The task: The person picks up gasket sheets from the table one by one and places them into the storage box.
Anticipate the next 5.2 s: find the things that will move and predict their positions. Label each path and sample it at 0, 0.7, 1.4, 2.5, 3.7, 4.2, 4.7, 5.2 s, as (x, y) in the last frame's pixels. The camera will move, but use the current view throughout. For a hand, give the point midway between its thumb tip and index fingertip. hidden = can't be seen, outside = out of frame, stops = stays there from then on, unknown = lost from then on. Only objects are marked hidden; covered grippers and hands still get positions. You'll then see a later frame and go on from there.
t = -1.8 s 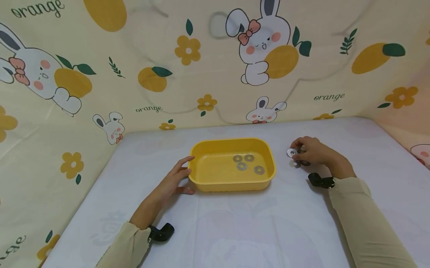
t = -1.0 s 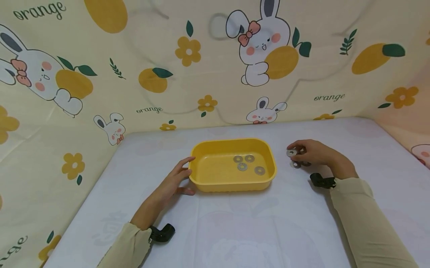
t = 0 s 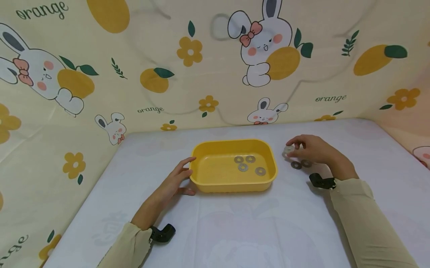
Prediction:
round metal washer gasket: (289, 150) (285, 143) (277, 137) (234, 150) (225, 157) (224, 155) (228, 162) (228, 162)
right hand: (290, 151) (286, 146) (279, 141) (237, 151) (230, 158) (227, 158) (240, 149) (291, 146)

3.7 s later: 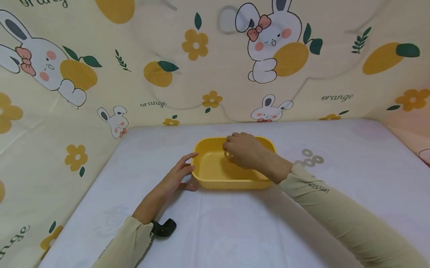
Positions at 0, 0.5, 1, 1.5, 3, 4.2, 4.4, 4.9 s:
round metal washer gasket: (307, 153) (307, 153) (307, 153) (307, 153) (307, 152) (305, 153) (305, 153) (300, 142)
right hand: (234, 155) (230, 155) (244, 146) (296, 144) (306, 152) (306, 153) (307, 153) (302, 145)

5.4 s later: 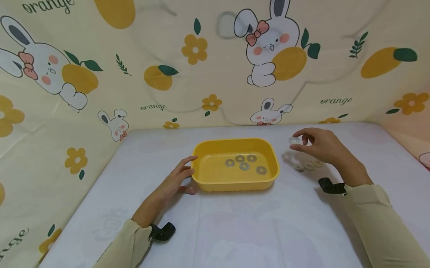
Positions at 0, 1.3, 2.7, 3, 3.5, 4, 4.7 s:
round metal washer gasket: (294, 141) (260, 153) (254, 166) stops
round metal washer gasket: (299, 167) (299, 167) (299, 167) (299, 167) (299, 167) (298, 163) (293, 160)
right hand: (295, 143) (263, 156) (273, 150) (287, 150) (298, 166) (298, 165) (292, 163)

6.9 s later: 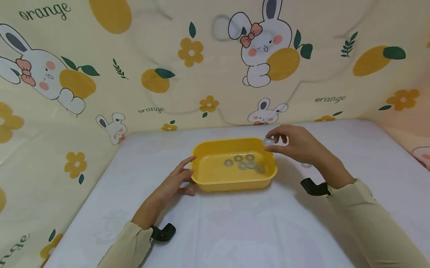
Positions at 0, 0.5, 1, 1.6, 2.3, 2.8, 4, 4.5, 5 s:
round metal washer gasket: (269, 141) (239, 138) (219, 140) (215, 153) (220, 164) stops
right hand: (270, 144) (241, 141) (221, 143) (218, 155) (225, 138) (275, 138) (308, 163) (303, 158) (302, 161)

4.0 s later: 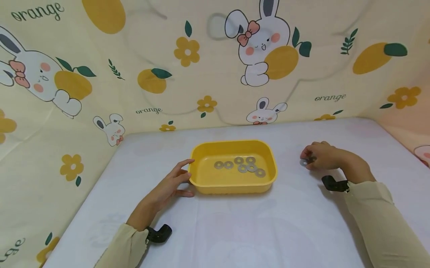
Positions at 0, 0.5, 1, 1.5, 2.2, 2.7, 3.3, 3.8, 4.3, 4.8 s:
round metal washer gasket: (304, 162) (303, 158) (302, 159) (299, 155) (296, 150) (293, 146) (280, 141) (264, 143) (259, 150) (259, 152)
right hand: (308, 164) (303, 158) (302, 162) (300, 158) (297, 152) (295, 148) (282, 144) (267, 147) (261, 154) (261, 156)

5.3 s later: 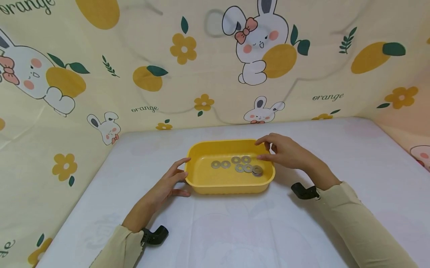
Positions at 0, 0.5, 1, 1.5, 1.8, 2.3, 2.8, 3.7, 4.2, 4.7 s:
round metal washer gasket: (312, 160) (312, 160) (312, 160) (312, 159) (312, 158) (314, 158) (313, 159) (309, 154) (302, 148) (298, 148)
right hand: (261, 153) (276, 148) (303, 150) (314, 160) (315, 160) (314, 159) (314, 161) (310, 156) (303, 149) (300, 150)

